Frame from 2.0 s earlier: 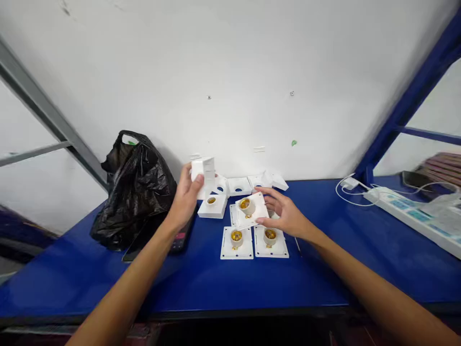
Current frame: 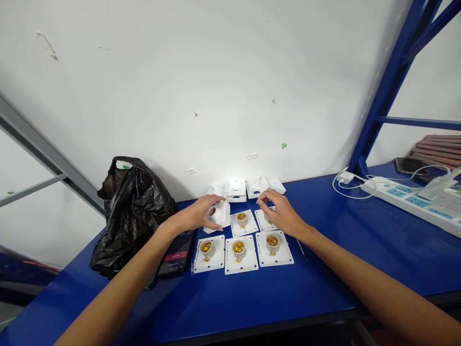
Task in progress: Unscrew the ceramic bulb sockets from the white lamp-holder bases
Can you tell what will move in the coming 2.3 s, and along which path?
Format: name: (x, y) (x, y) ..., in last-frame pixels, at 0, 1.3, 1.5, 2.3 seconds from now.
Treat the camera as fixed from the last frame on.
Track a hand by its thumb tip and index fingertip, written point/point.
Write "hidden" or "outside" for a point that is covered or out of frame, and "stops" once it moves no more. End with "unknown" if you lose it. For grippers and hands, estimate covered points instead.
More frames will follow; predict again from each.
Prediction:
white lamp-holder cover: (220, 213) (228, 178) (240, 178) (235, 185)
white base with ceramic socket: (214, 216) (262, 202) (269, 192) (224, 210)
left hand: (225, 230)/(229, 202) (232, 171)/(231, 169) (249, 166)/(246, 164) (232, 228)/(233, 198)
right hand: (254, 202)/(254, 201) (270, 187)/(256, 188) (277, 183)/(264, 182) (263, 191)/(254, 190)

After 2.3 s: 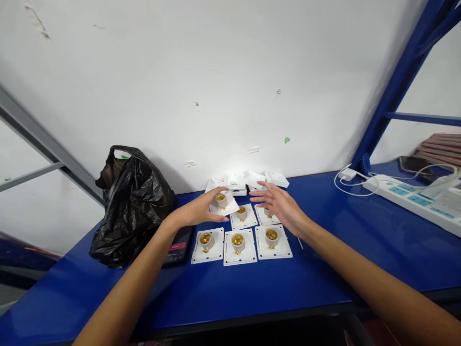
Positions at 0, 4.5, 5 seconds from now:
white base with ceramic socket: (223, 204) (216, 217) (216, 217)

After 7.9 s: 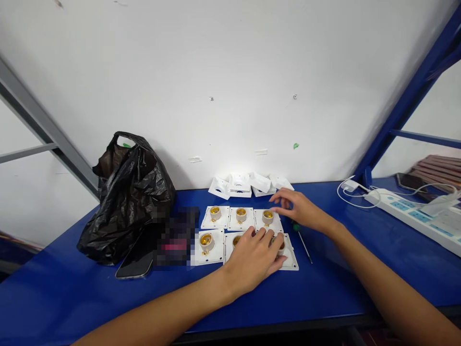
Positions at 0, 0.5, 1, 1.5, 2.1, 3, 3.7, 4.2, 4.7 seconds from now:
white base with ceramic socket: (283, 253) (274, 250) (272, 246) stops
green and black screwdriver: (299, 234) (300, 231) (275, 208) (270, 208) (270, 208) (267, 211) (273, 209) (271, 212) (269, 213)
left hand: (287, 255)/(281, 236) (278, 251)/(270, 242) (275, 257)/(268, 240) stops
right hand: (271, 208)/(272, 204) (279, 216)/(281, 213) (278, 200)/(279, 186) (273, 211)/(274, 197) (273, 207)/(274, 194) (276, 211)/(268, 202) (269, 221)/(264, 202) (275, 213)/(270, 198) (276, 213)/(274, 200)

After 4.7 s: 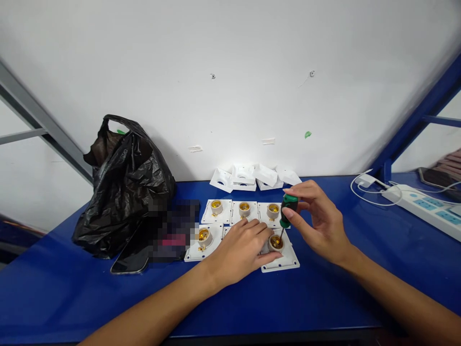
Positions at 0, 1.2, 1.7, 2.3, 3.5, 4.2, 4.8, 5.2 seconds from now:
white base with ceramic socket: (279, 249) (281, 254) (280, 255) (282, 257) (286, 267) stops
green and black screwdriver: (286, 217) (291, 220) (290, 221) (294, 221) (294, 225) (284, 230) (286, 225) (286, 225)
left hand: (282, 257)/(273, 240) (283, 261)/(272, 246) (286, 260)/(274, 247) (285, 265)/(276, 249) (290, 276)/(278, 256) stops
right hand: (286, 211)/(285, 197) (282, 216)/(286, 199) (288, 215)/(284, 200) (288, 217)/(293, 197) (291, 222)/(296, 202) (284, 237)/(274, 214) (298, 223)/(280, 211) (297, 215)/(277, 207)

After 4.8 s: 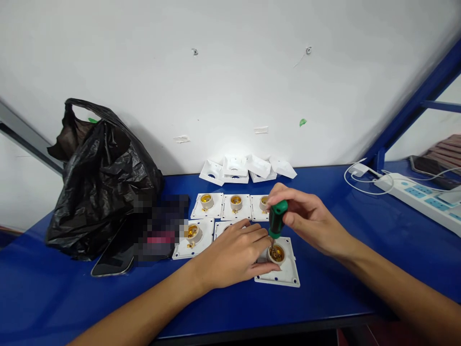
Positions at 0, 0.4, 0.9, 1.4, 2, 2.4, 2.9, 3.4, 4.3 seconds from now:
right hand: (289, 221)/(269, 208) (288, 212)/(266, 204) (284, 213)/(264, 197) (284, 212)/(269, 203) (286, 224)/(265, 204) (283, 215)/(263, 198) (277, 213)/(263, 194) stops

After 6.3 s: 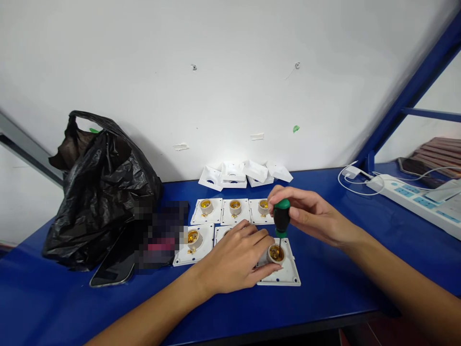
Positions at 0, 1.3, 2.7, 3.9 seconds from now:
right hand: (288, 213)/(272, 205) (285, 203)/(268, 199) (282, 201)/(272, 195) (284, 222)/(269, 212)

